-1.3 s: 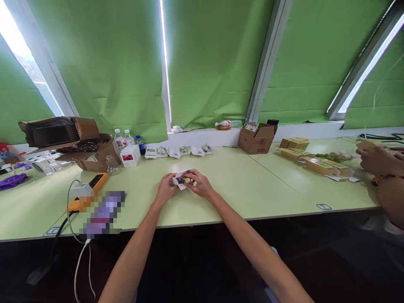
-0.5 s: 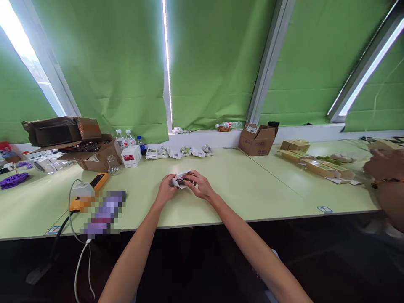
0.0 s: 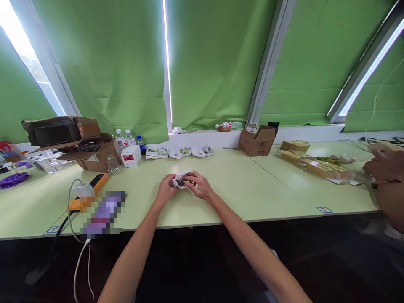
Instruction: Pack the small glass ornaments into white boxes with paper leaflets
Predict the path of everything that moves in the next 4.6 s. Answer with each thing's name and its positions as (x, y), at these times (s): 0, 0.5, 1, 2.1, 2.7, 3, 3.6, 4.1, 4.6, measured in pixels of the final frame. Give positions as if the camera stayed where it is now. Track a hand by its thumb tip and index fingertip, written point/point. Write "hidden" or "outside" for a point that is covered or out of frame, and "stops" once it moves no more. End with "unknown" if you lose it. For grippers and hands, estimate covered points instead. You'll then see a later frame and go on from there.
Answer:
right hand: (187, 184)/(182, 179) (186, 184)/(182, 180) (186, 185)/(182, 180) (185, 186)/(182, 182) (185, 185)/(182, 182) (185, 185)/(182, 182) (186, 185)/(184, 185) (188, 182)/(189, 185) (193, 175)/(191, 178)

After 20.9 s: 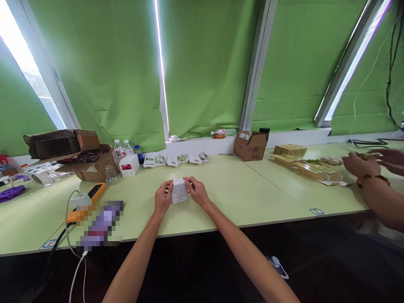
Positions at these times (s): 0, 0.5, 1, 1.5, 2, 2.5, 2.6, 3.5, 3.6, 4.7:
small white box with red picture: (180, 190) (180, 190) (181, 191) (179, 189) (181, 190) (158, 178) (153, 177) (127, 165) (128, 165) (127, 168)
left hand: (173, 185)/(174, 183) (175, 188)/(175, 182) (178, 191)/(178, 183) (182, 194)/(182, 183) (184, 193)/(182, 181) (161, 185)/(158, 172) (155, 183)/(152, 170) (135, 175)/(129, 164) (134, 174)/(129, 164) (174, 184)/(175, 179)
right hand: (187, 182)/(183, 181) (187, 182)/(183, 181) (186, 184)/(182, 178) (185, 187)/(184, 178) (187, 188)/(188, 187) (188, 188)/(189, 190) (188, 188)/(189, 190) (184, 193)/(184, 198) (183, 194)/(183, 199) (207, 166)/(205, 161)

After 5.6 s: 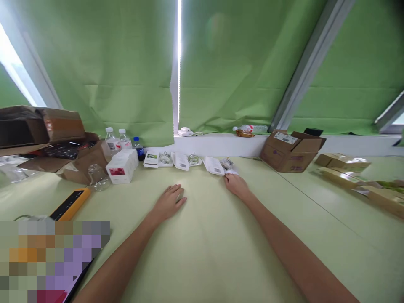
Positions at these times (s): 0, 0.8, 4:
flat white box with leaflet and ornament: (220, 167) (221, 189) (200, 219)
left hand: (183, 199)/(184, 191) (173, 218)/(173, 212) unknown
right hand: (225, 178)/(226, 179) (231, 208)/(229, 206) (211, 255)/(206, 241)

